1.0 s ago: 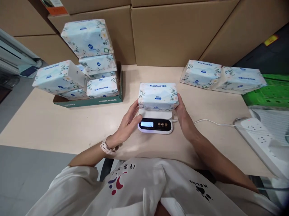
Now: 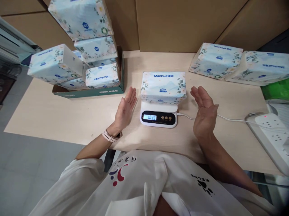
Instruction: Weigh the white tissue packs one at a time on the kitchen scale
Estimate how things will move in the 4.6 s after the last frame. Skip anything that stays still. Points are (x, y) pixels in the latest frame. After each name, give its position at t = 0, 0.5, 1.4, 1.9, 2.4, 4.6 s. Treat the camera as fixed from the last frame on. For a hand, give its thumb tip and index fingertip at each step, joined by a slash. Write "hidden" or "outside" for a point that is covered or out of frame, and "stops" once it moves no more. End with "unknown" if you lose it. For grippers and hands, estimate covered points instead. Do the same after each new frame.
white floral tissue pack: (163, 86) (163, 86) (163, 86) (163, 86) (160, 89) (266, 60)
left hand: (123, 95)/(135, 85) (120, 95)/(132, 83) (119, 94)/(137, 84) (118, 92)/(135, 82) (135, 87)/(148, 79) unknown
right hand: (213, 105)/(199, 87) (223, 102)/(200, 85) (219, 97)/(191, 85) (209, 97)/(186, 85) (192, 91)/(178, 80) (101, 70)/(110, 72)

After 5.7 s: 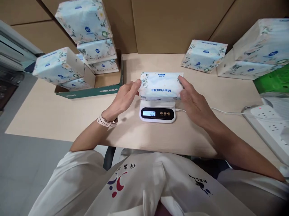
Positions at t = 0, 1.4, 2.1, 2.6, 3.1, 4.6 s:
white floral tissue pack: (161, 86) (162, 84) (206, 28) (215, 30) (229, 35) (230, 34)
white floral tissue pack: (97, 50) (97, 50) (97, 50) (97, 50) (97, 50) (124, 58)
white floral tissue pack: (84, 20) (84, 20) (84, 20) (84, 20) (84, 20) (116, 25)
left hand: (141, 77)/(144, 87) (114, 88)/(133, 81) (162, 50)/(171, 29) unknown
right hand: (181, 91)/(176, 78) (210, 94)/(191, 83) (238, 39)/(235, 20) (227, 45)/(237, 38) (223, 61)/(227, 57) (137, 43)/(135, 41)

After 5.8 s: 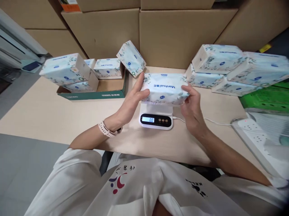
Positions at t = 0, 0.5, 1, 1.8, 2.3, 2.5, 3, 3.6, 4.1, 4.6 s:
white floral tissue pack: (165, 88) (162, 94) (162, 95) (162, 95) (162, 95) (162, 95) (161, 95) outside outside outside
left hand: (150, 90)/(148, 71) (143, 93)/(143, 80) (129, 92)/(139, 90) (131, 94)/(142, 96) (130, 94)/(138, 94) (130, 95)/(138, 91) (140, 98)/(144, 89) (283, 30)/(275, 18) (245, 44)/(236, 39) (123, 31)/(124, 45)
right hand: (180, 106)/(181, 86) (182, 109)/(184, 91) (214, 99)/(198, 92) (204, 100)/(182, 104) (203, 100)/(183, 106) (204, 100)/(183, 104) (185, 106)/(180, 94) outside outside (149, 57)/(141, 67)

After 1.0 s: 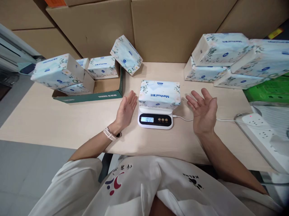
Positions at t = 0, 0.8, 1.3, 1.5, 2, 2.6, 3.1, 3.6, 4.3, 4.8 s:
white floral tissue pack: (160, 94) (160, 94) (160, 94) (160, 94) (158, 94) outside outside stops
white floral tissue pack: (126, 55) (126, 55) (126, 55) (126, 55) (126, 55) (126, 55) (126, 55) (127, 55) (155, 76) (156, 94)
left hand: (125, 93)/(136, 90) (126, 94)/(138, 95) (125, 95)/(135, 93) (126, 96)/(134, 90) (136, 99)/(141, 88) outside (252, 32)/(241, 26) (114, 24)/(117, 40) (140, 90)/(137, 72) (134, 103)/(135, 91)
right hand: (216, 96)/(199, 88) (204, 97)/(181, 102) (204, 98)/(183, 105) (205, 98)/(183, 103) (184, 105)/(179, 91) outside outside (145, 52)/(137, 63) (194, 63)/(176, 77) (192, 94)/(181, 92)

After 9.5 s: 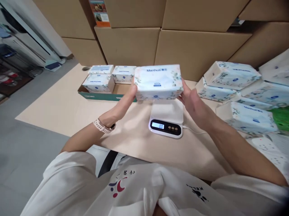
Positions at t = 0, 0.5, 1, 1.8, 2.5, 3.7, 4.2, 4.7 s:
white floral tissue pack: (158, 82) (172, 103) (173, 102) (173, 102) (173, 102) hidden (283, 110) (272, 107)
left hand: (128, 76)/(146, 72) (156, 106)/(156, 93) (141, 98)/(148, 94) (140, 97)/(149, 96) (141, 98)/(151, 97) unknown
right hand: (194, 86)/(169, 77) (204, 115)/(192, 103) (219, 119)/(208, 107) (219, 119)/(204, 109) (201, 124)/(196, 108) unknown

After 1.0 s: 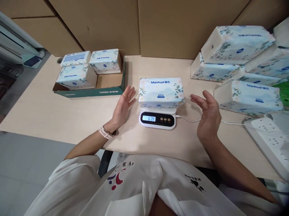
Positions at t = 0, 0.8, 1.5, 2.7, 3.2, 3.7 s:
white floral tissue pack: (161, 92) (161, 92) (161, 92) hidden outside (281, 84)
left hand: (121, 93)/(132, 84) (120, 91)/(134, 87) (121, 92)/(137, 89) unknown
right hand: (214, 107)/(203, 92) (214, 107)/(197, 95) (193, 115)/(188, 95) unknown

